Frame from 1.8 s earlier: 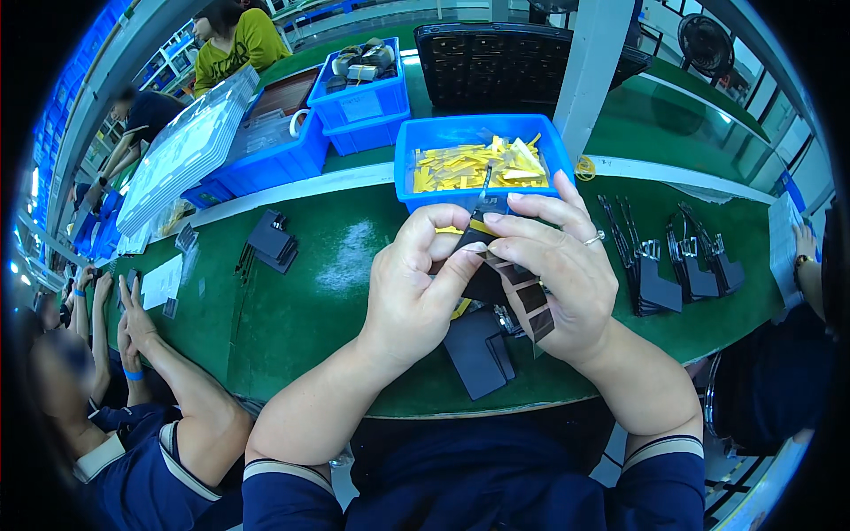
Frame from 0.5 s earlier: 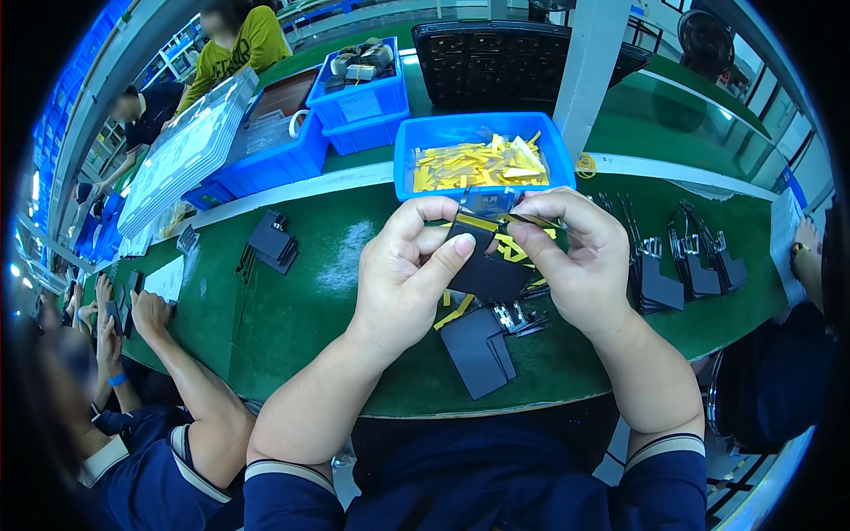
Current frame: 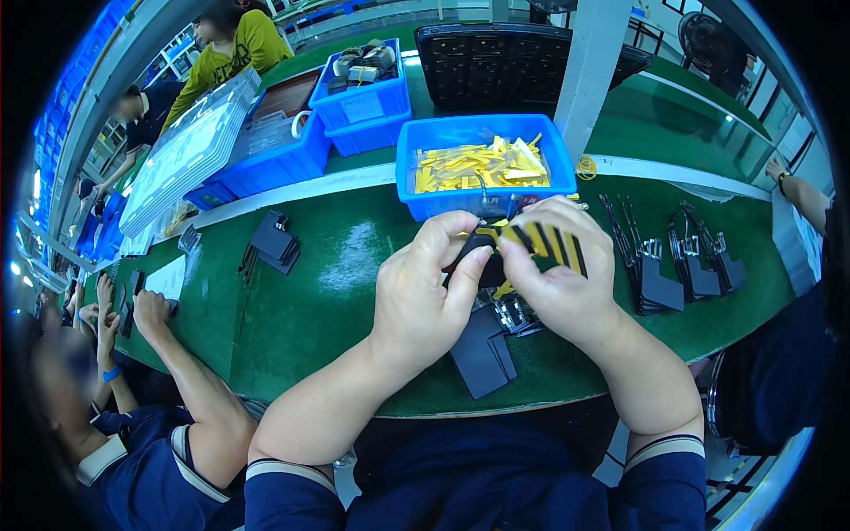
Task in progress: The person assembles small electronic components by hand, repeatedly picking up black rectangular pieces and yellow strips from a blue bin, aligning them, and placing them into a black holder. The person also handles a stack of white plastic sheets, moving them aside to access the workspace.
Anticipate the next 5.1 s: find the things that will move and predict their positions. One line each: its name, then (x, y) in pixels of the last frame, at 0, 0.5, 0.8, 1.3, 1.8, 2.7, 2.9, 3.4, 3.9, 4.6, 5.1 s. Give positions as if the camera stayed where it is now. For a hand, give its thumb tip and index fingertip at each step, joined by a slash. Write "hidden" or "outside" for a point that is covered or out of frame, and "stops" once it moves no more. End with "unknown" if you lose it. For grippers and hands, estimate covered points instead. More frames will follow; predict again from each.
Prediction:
black and yellow adhesive strip sheet: (547, 244) (526, 179) (551, 167) (530, 176) (520, 180) (527, 172) (527, 174) (511, 193) (541, 180) (519, 238) (526, 233)
black L-shaped antenna piece with cable: (483, 263) (477, 263) (486, 264) (487, 266) (492, 273) (466, 256) (351, 193) (354, 212) (360, 241) stops
black L-shaped antenna piece with cable: (477, 353) (477, 353) (477, 353) (477, 353) (477, 353) (477, 353) (477, 353) (477, 353) (477, 353) (479, 312) (491, 295)
left hand: (479, 251)/(464, 222) (461, 234)/(450, 214) (471, 244)/(459, 220) (467, 244)/(457, 219) (473, 244)/(464, 222) (444, 221)/(439, 195) (324, 165)/(321, 153) (423, 216)/(415, 200) (460, 251)/(457, 240) (483, 284)/(481, 259) (488, 261)/(478, 238)
right hand: (508, 243)/(519, 229) (526, 219)/(537, 157) (528, 214)/(525, 198) (524, 214)/(519, 205) (519, 221)/(517, 220) (518, 204)/(507, 191) (527, 200)/(516, 175) (509, 226)/(514, 161) (526, 198)/(545, 140) (513, 246)/(509, 232) (514, 240)/(510, 226)

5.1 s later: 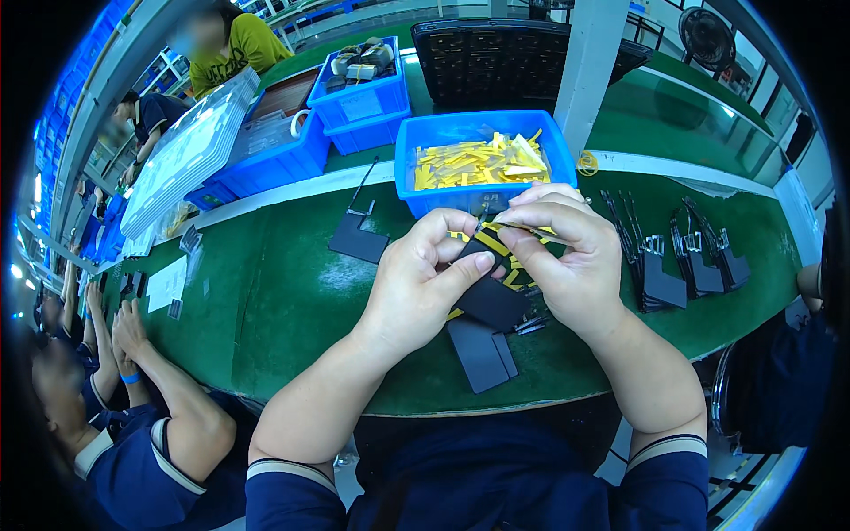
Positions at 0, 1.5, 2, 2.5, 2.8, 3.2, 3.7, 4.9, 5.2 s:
black and yellow adhesive strip sheet: (525, 230) (515, 247) (518, 272) (521, 253) (541, 227) (530, 228) (557, 182) (532, 178) (525, 175)
black L-shaped antenna piece with cable: (489, 292) (487, 282) (481, 275) (482, 271) (480, 270) (485, 271) (464, 258) (479, 271) (481, 272)
left hand: (486, 258)/(477, 235) (477, 251)/(464, 226) (475, 254)/(457, 224) (479, 259)/(470, 211) (468, 238)/(457, 209) (472, 247)/(459, 217) (449, 223)/(443, 205) (461, 233)/(461, 216) (465, 233)/(462, 216)
right hand: (512, 236)/(508, 222) (523, 237)/(523, 228) (500, 262)/(499, 250) (503, 260)/(508, 247) (524, 235)/(528, 218) (513, 236)/(516, 226) (552, 188)/(551, 172) (518, 217)/(514, 197) (519, 215)/(512, 204)

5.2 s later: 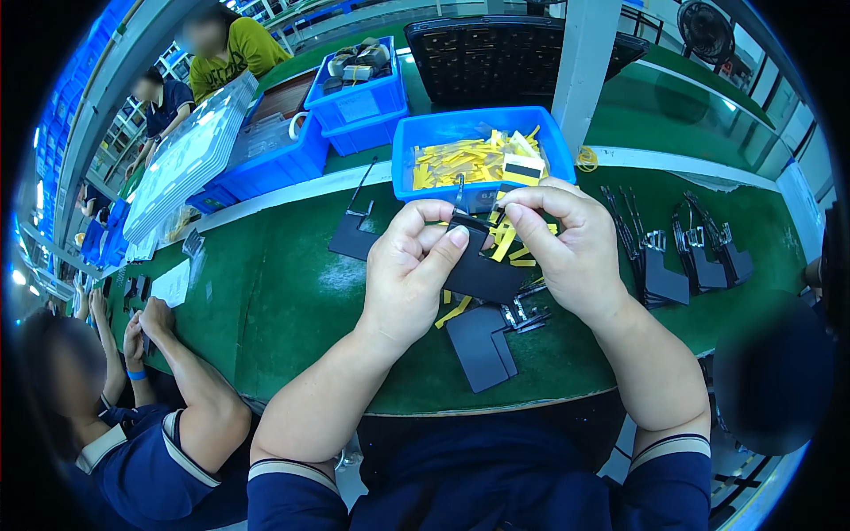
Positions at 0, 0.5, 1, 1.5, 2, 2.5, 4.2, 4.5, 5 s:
black and yellow adhesive strip sheet: (521, 173) (513, 184) (509, 186) (528, 170) (515, 194) (525, 195) (519, 228) (515, 234) (497, 229)
black L-shaped antenna piece with cable: (478, 271) (483, 277) (479, 290) (427, 233) (352, 238) stops
black L-shaped antenna piece with cable: (477, 348) (477, 348) (477, 348) (477, 348) (477, 348) (477, 348) (485, 287) (492, 290) (487, 274)
left hand: (461, 232)/(458, 215) (467, 238)/(465, 218) (463, 238)/(463, 224) (403, 192)/(401, 179) (378, 193)/(367, 177) (465, 242)/(461, 224) (480, 258)/(479, 233) (480, 260)/(480, 235) (467, 249)/(462, 221)
right hand: (515, 212)/(508, 202) (507, 226)/(509, 222) (510, 233)/(497, 217) (517, 194)/(508, 176) (500, 222)/(504, 169) (517, 196)/(521, 175) (506, 237)/(503, 224) (501, 242)/(505, 228) (517, 237)/(516, 226)

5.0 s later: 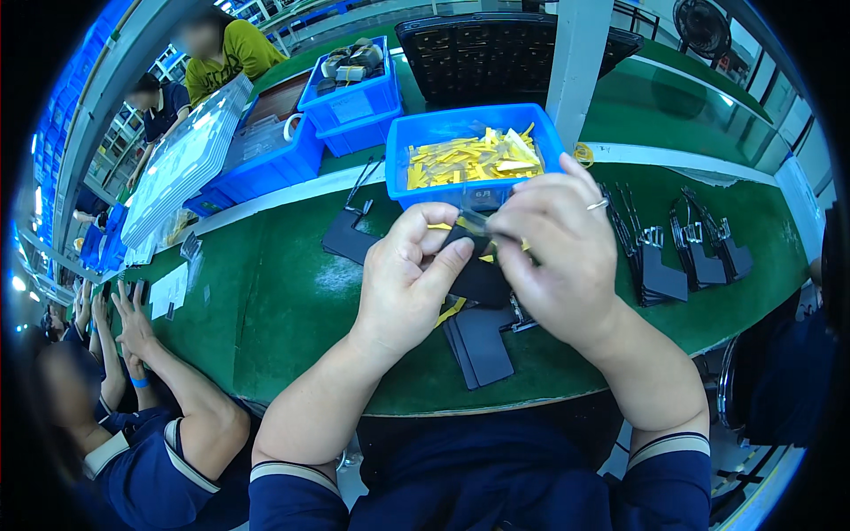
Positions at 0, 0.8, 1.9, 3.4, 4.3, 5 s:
black and yellow adhesive strip sheet: (489, 228) (494, 256) (504, 220) (526, 175) (527, 194) (514, 184)
left hand: (460, 249)/(455, 221) (476, 259)/(466, 207) (457, 234)/(450, 206) (458, 237)/(450, 212) stops
right hand: (509, 236)/(508, 225) (485, 260)/(490, 249) (502, 232)/(501, 222) (510, 205)/(509, 188) (501, 217)/(504, 212) (499, 223)/(486, 202)

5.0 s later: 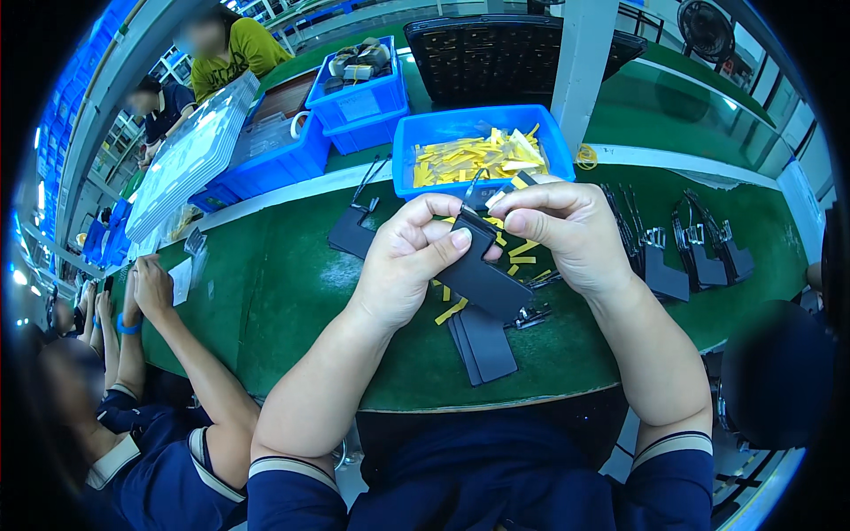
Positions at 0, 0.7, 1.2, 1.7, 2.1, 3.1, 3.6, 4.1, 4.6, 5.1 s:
black and yellow adhesive strip sheet: (521, 183) (509, 202) (521, 194) (505, 203) (505, 212) (508, 220) (499, 224) (479, 253) (496, 240) (521, 212)
black L-shaped antenna piece with cable: (481, 276) (355, 235) stops
black L-shaped antenna piece with cable: (487, 345) (487, 345) (487, 345) (496, 326) (486, 275) (492, 281) (484, 265) (473, 265) (488, 264) (484, 258)
left hand: (467, 232)/(462, 209) (386, 195)/(372, 166) (449, 250)/(446, 236) (505, 347)/(496, 287) (470, 244)/(470, 232) (470, 251)/(473, 230) (462, 240)/(461, 214) (461, 225)/(456, 205) (479, 251)/(468, 213) (457, 231)/(457, 197)
right hand: (505, 220)/(492, 200) (500, 216)/(497, 149) (511, 206)/(514, 193) (510, 213)/(510, 198) (504, 228)/(505, 208) (503, 233)/(508, 219) (504, 229)/(505, 215) (494, 251)/(493, 245) (500, 245)/(502, 233) (527, 213)/(533, 205)

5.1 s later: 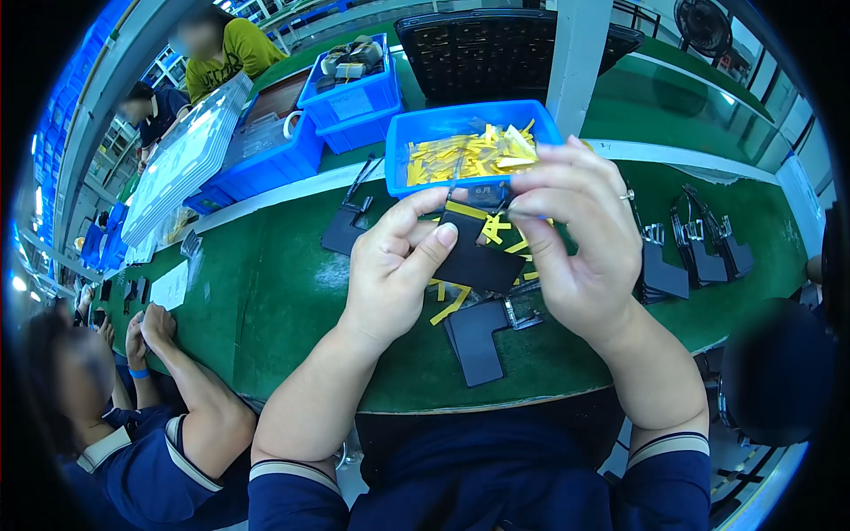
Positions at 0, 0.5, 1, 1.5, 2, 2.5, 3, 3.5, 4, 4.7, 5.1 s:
black and yellow adhesive strip sheet: (515, 210) (498, 208) (500, 209) (545, 174) (510, 190) (510, 198) (518, 203) (504, 202) (500, 196) (504, 195) (475, 226)
black L-shaped antenna piece with cable: (475, 259) (477, 264) (476, 261) (462, 248) (474, 257) (478, 261) (483, 274) (477, 289) (478, 289) (354, 231) (336, 232)
left hand: (450, 230)/(450, 195) (451, 232)/(450, 206) (455, 236)/(449, 211) (439, 221)/(431, 195) (453, 230)/(447, 205) (455, 235)/(451, 208) (462, 238)/(461, 210) (460, 234)/(461, 210) (459, 235)/(462, 212) (335, 192)/(337, 188) (455, 241)/(455, 203)
right hand: (522, 211)/(528, 202) (505, 219)/(507, 204) (498, 222)/(508, 212) (529, 192)/(526, 156) (508, 203)/(503, 185) (515, 200)/(510, 191) (509, 212)/(509, 215) (505, 233)/(485, 207) (506, 235)/(494, 213) (509, 215)/(484, 176) (487, 247)/(460, 187)

